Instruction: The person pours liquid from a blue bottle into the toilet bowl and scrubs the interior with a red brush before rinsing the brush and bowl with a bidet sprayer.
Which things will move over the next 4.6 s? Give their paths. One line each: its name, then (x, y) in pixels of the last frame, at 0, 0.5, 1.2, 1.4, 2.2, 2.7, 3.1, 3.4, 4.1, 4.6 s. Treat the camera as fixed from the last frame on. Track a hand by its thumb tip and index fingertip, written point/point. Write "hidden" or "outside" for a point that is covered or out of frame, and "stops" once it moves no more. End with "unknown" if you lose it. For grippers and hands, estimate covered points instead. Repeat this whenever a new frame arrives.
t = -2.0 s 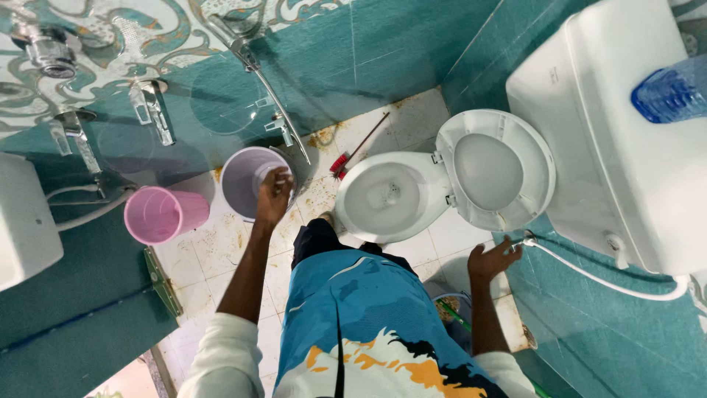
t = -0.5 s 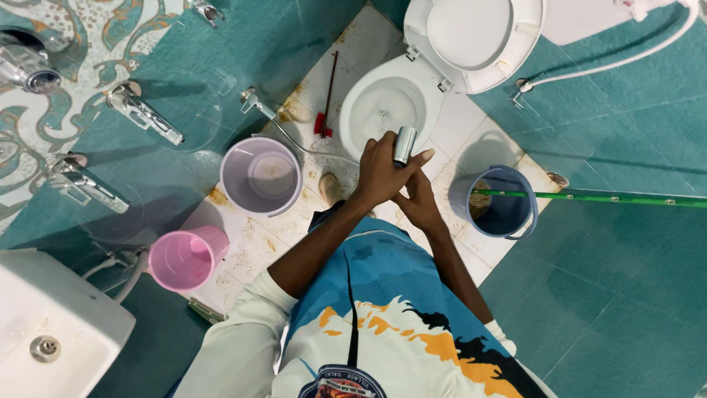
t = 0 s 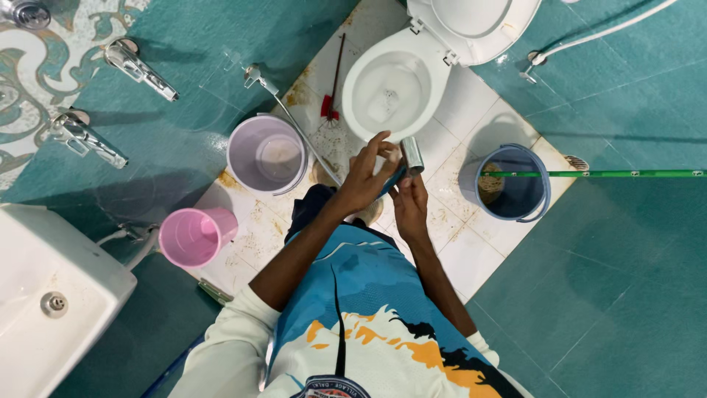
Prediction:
chrome bidet sprayer: (404, 166) (415, 177) (437, 143) (432, 144) (417, 149) (379, 149) (386, 149) (381, 147) (401, 151) (403, 150)
left hand: (397, 161)/(388, 136) (369, 213)/(363, 208) (349, 180)/(349, 173) (345, 178)/(344, 172) (327, 187)/(331, 180) (311, 201)/(313, 194) (314, 198)/(317, 190) (313, 200)/(315, 191) (326, 198)/(328, 191) (329, 197)/(330, 189)
right hand: (405, 181)/(400, 166) (419, 179)/(412, 167) (436, 146)/(431, 135) (431, 148)/(426, 139) (421, 151)/(409, 145) (387, 149)/(372, 147) (391, 146)/(377, 145) (385, 146)/(371, 145) (404, 152)/(394, 147) (405, 151)/(396, 147)

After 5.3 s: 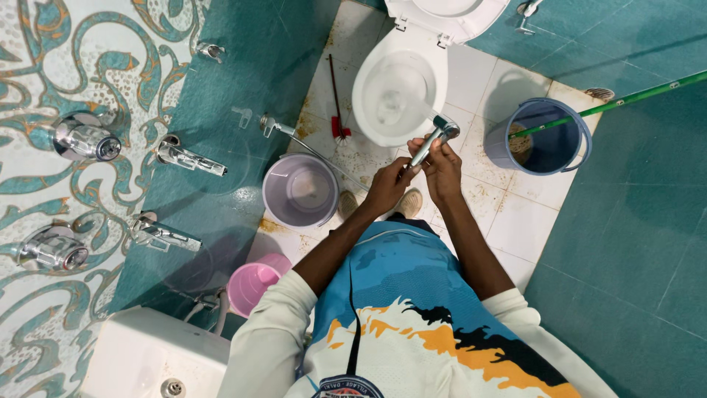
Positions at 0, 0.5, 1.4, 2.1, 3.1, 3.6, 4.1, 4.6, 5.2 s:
chrome bidet sprayer: (432, 140) (428, 132) (423, 154) (431, 149) (432, 155) (432, 151) (428, 151) stops
left hand: (418, 169)/(414, 164) (413, 156)/(408, 157) (422, 171)/(412, 184) (426, 171)/(417, 182) (426, 176)/(416, 187) (426, 173)/(417, 184) (423, 173)/(415, 185) stops
right hand: (439, 141)/(426, 138) (442, 126)/(425, 126) (423, 155)/(416, 156) (429, 154)/(424, 151) (429, 158)/(423, 158) (428, 155)/(422, 154) (424, 153)/(419, 155) stops

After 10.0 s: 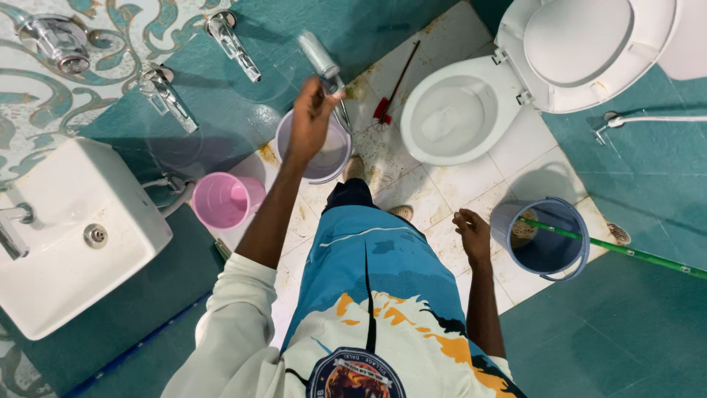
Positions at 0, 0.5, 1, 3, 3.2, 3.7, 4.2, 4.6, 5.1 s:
chrome bidet sprayer: (323, 64) outside outside outside stops
clear plastic bottle of blue liquid: hidden hidden hidden outside outside (535, 52) (511, 74) (523, 87) (540, 80)
blue bottle cap: hidden hidden hidden hidden outside (573, 5) (547, 35) (543, 39) (547, 30)
left hand: (340, 94)/(339, 83) outside outside (375, 115)/(372, 116) (375, 47)/(372, 44) outside (549, 38)/(556, 18) (541, 55)/(535, 31) (559, 27)/(518, 42)
right hand: (456, 215)/(459, 209) (450, 230)/(448, 229) (442, 232)/(441, 232) outside outside (523, 60)/(557, 28) (497, 77)/(536, 48) (504, 85)/(549, 67) (519, 84)/(567, 62)

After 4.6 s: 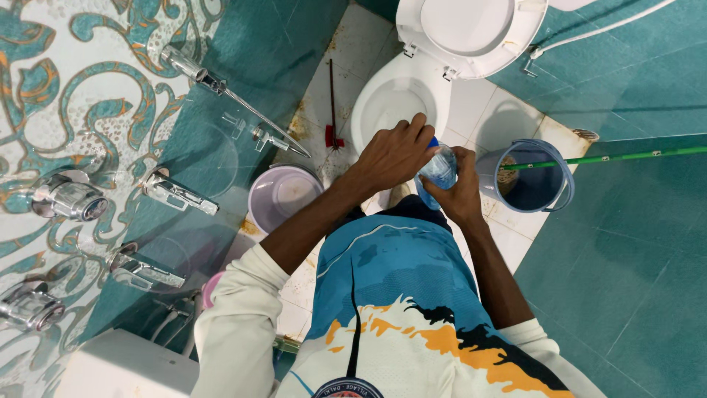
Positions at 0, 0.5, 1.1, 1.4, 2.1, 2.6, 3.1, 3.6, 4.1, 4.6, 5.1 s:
clear plastic bottle of blue liquid: (437, 175) (448, 163) (464, 173) (473, 177) (492, 179) (496, 168) (483, 148) (472, 123) (486, 105) (520, 110) (537, 117)
blue bottle cap: (432, 143) (431, 131) (454, 157) (437, 161) (351, 211) (323, 222) hidden hidden hidden (330, 294) (329, 289)
left hand: (438, 155)/(422, 139) (440, 129)/(414, 146) (468, 175)/(463, 150) (449, 149)/(430, 169) (346, 202)/(353, 200) (331, 217)/(333, 214) (322, 288)/(326, 287) (318, 277)/(322, 273) (323, 283)/(327, 280) stops
right hand: (422, 179)/(450, 150) (433, 173)/(462, 141) (453, 186)/(475, 148) (462, 189)/(491, 160) (483, 186)/(510, 152) (486, 168)/(503, 129) (471, 156)/(474, 115) (459, 134)/(458, 92) (469, 111)/(474, 66) (500, 119)/(508, 77) (511, 126)/(519, 84)

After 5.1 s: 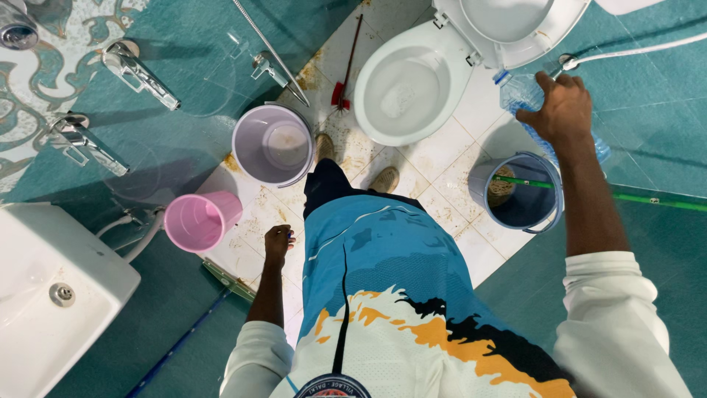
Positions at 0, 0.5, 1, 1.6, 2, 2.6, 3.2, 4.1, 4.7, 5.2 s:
right hand: (519, 118)/(540, 75) (518, 124)/(537, 84) (522, 130)/(539, 88) (522, 130)/(537, 86) (523, 130)/(534, 87) (522, 131)/(533, 87) (520, 133)/(529, 89) (516, 131)/(522, 87) (507, 133)/(512, 92) (501, 133)/(504, 90)

